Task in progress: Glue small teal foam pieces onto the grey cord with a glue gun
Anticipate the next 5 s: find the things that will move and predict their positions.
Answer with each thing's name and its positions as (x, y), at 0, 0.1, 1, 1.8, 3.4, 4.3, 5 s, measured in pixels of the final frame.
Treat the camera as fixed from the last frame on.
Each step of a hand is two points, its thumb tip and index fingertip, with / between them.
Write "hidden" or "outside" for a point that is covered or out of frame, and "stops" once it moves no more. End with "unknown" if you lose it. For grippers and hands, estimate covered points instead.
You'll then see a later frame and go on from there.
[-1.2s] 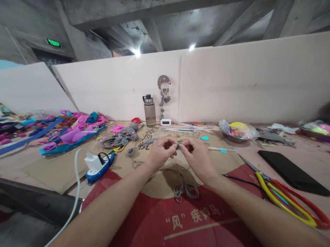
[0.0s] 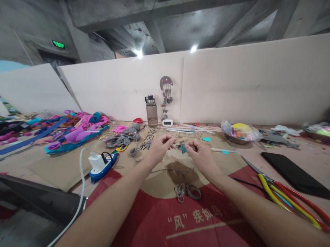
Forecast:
small teal foam piece: (183, 148) (183, 148) (174, 142) hidden (166, 138) (166, 136) (168, 137)
grey cord: (185, 188) (185, 188) (185, 186) (193, 187) (176, 215) (174, 217) (175, 219)
blue hot glue gun: hidden hidden hidden (198, 150) (194, 146) (191, 136) (188, 139)
left hand: (175, 139)/(176, 143) (180, 142)/(181, 145) (174, 139)/(173, 140) (138, 127)/(138, 128) (164, 135)/(164, 138) (163, 133)/(163, 135) (166, 133)/(166, 136)
right hand: (186, 145)/(187, 150) (186, 145)/(186, 151) (183, 149)/(182, 149) (222, 143)/(212, 149) (198, 150)/(199, 153) (187, 146)/(185, 143) (186, 149)/(185, 147)

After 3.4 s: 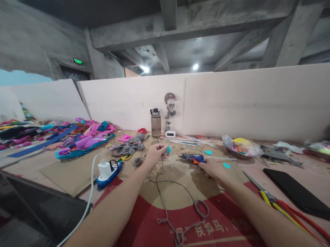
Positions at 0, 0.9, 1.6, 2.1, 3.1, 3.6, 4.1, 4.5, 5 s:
blue hot glue gun: (196, 158) (193, 148) (190, 151) stops
right hand: (199, 163)/(200, 165) (189, 158)/(187, 155) (188, 161)/(187, 159) (187, 162)/(186, 160) (187, 162)/(186, 159) stops

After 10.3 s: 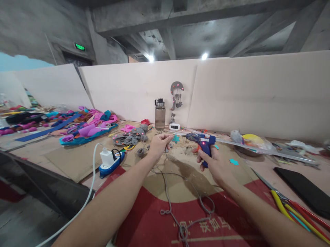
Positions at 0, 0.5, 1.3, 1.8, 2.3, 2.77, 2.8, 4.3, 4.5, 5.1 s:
small teal foam piece: (176, 139) (180, 140) (180, 141) (182, 141) (184, 142) (185, 141) (185, 141) (183, 143) (182, 143) (185, 143)
grey cord: (180, 226) (180, 225) (177, 208) stops
blue hot glue gun: (204, 143) (197, 155) (215, 161) stops
left hand: (174, 136)/(173, 138) (178, 141)/(179, 140) (180, 138)/(180, 140) (181, 139)/(182, 141) (183, 140)/(183, 142) (184, 140)/(184, 142) (184, 141)/(184, 141) (182, 141)/(181, 142) (181, 140)/(180, 142) (184, 141)/(184, 142)
right hand: (198, 150)/(199, 150) (200, 149)/(204, 150) (184, 141)/(184, 143) (186, 142)/(186, 145) (188, 141)/(187, 145) (189, 140)/(188, 146) (189, 140)/(188, 146) (187, 141)/(185, 147) (186, 142)/(186, 146) (188, 141)/(187, 144)

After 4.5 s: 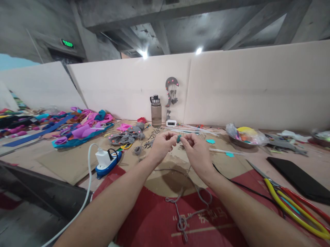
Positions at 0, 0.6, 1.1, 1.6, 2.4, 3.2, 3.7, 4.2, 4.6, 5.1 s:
small teal foam piece: (179, 139) (181, 139) (182, 139) (178, 138) (180, 139) (180, 142) (179, 144) stops
left hand: (178, 136)/(177, 138) (180, 137)/(181, 137) (182, 138)/(182, 139) (178, 135)/(175, 139) (179, 138)/(177, 140) (180, 140)/(179, 142) (180, 142)/(178, 143) stops

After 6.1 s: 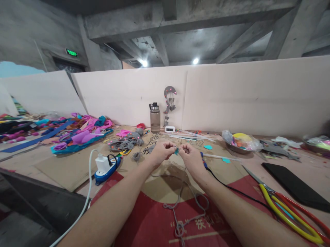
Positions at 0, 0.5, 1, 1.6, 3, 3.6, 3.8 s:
grey cord: (174, 206) (174, 206) (175, 206) (174, 206) (180, 193) stops

